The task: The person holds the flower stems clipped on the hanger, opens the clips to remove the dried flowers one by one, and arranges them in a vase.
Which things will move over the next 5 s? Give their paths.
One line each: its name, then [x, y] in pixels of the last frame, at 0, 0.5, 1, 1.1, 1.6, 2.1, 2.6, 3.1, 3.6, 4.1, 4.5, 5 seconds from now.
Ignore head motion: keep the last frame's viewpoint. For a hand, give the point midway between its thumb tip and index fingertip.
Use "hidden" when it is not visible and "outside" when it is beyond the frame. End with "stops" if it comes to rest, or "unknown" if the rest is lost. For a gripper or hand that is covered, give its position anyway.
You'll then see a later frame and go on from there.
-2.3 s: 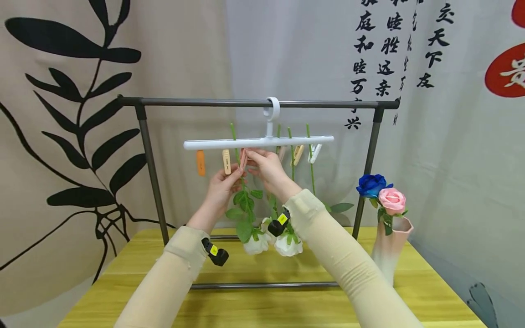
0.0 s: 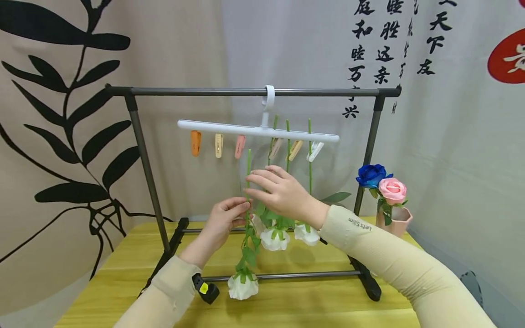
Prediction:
white rose with leafy stem: [248, 237] [250, 244] [254, 237] [255, 236] [265, 224] [269, 202] [300, 130] [384, 88] [423, 115] [408, 152] [403, 165] [403, 168]
left hand: [246, 203] [250, 208] [254, 226] [256, 226] [251, 202] [256, 169] [267, 157] stops
right hand: [247, 191] [251, 195] [261, 196] [260, 201] [272, 195] [294, 167] [349, 122] [390, 121] [405, 151] [397, 179] [396, 196] [392, 204]

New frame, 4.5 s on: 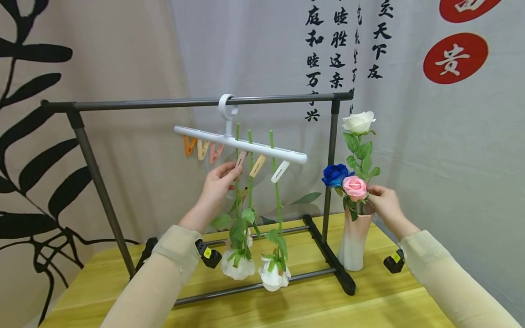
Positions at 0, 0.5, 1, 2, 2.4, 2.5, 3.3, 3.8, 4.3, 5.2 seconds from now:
white clip hanger with colored pegs: [233, 142] [233, 142] [233, 142] [233, 142] [233, 142] [233, 142] [233, 142] [233, 142] [233, 142] [222, 141]
right hand: [359, 191] [356, 199] [358, 201] [369, 198] [381, 185] [380, 185] [312, 204] [275, 195] [249, 169] [234, 151]

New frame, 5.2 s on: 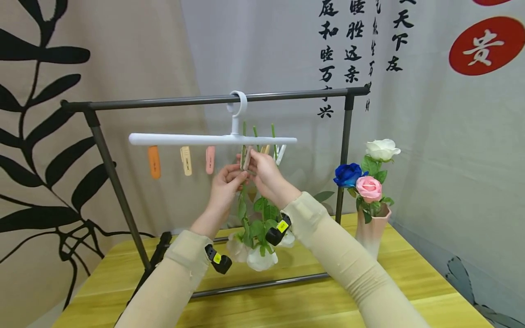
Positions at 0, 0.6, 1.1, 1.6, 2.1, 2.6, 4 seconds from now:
white rose with leafy stem: [262, 208] [262, 208] [262, 208] [262, 208] [256, 222] [257, 224] [261, 229]
pale pink rose with stem: [243, 204] [243, 205] [241, 216] [237, 216] [240, 209] [240, 205] [244, 196]
left hand: [240, 168] [241, 174] [239, 182] [236, 183] [237, 182] [236, 181] [242, 192]
right hand: [243, 149] [242, 150] [240, 151] [237, 154] [242, 163] [252, 195] [251, 211]

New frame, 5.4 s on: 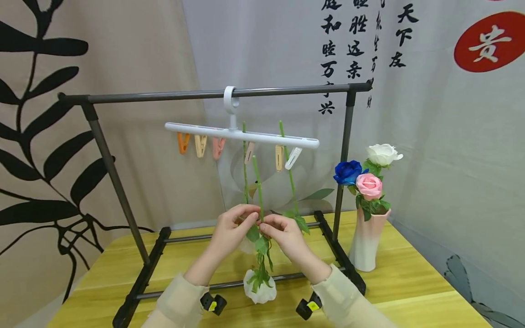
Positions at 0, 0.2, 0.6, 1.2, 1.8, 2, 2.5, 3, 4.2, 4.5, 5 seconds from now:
white rose with leafy stem: [261, 237] [264, 234] [271, 230] [266, 233] [265, 238] [268, 241] [270, 239] [272, 235] [306, 168] stops
left hand: [255, 212] [257, 221] [265, 241] [259, 240] [255, 247] [259, 250] [233, 236] [189, 221] [199, 215] [212, 201] [229, 164]
right hand: [255, 224] [258, 219] [264, 216] [284, 200] [270, 214] [271, 215] [281, 211] [290, 206] [301, 199] stops

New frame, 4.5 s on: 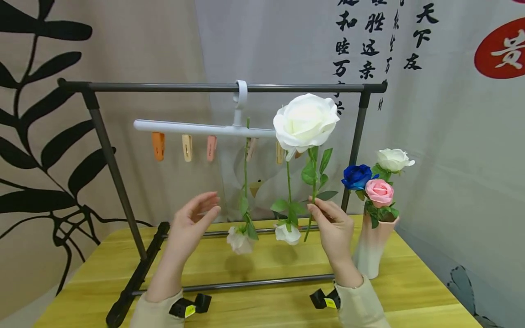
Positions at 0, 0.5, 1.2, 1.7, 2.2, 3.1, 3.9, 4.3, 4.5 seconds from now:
white rose with leafy stem: [313, 169] [314, 166] [367, 128] [417, 97] [445, 105] [429, 151] [418, 176] [412, 186] [409, 188]
left hand: [214, 199] [234, 161] [245, 153] [247, 152] [246, 154] stops
right hand: [306, 203] [304, 203] [345, 176] [393, 141] [414, 145] [400, 187] [387, 206] [390, 209] [396, 204]

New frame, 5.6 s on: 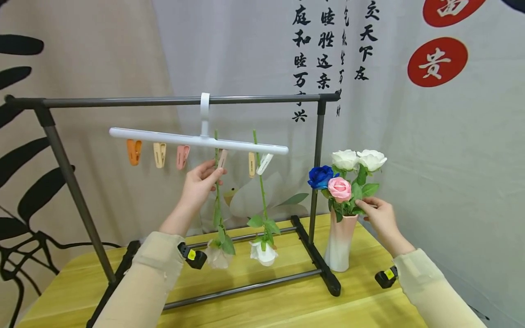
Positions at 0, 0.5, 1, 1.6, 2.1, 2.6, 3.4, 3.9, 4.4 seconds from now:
pale pink rose with stem: [217, 208] [218, 208] [218, 208] [223, 208] [225, 209] [227, 210] [228, 219] [222, 230] [222, 231]
left hand: [215, 163] [215, 163] [215, 164] [219, 167] [220, 173] [222, 177] [222, 183] [218, 197] [220, 198]
right hand: [353, 198] [362, 192] [383, 165] [264, 175] [226, 160] [224, 151] [219, 152] [220, 151] [225, 154]

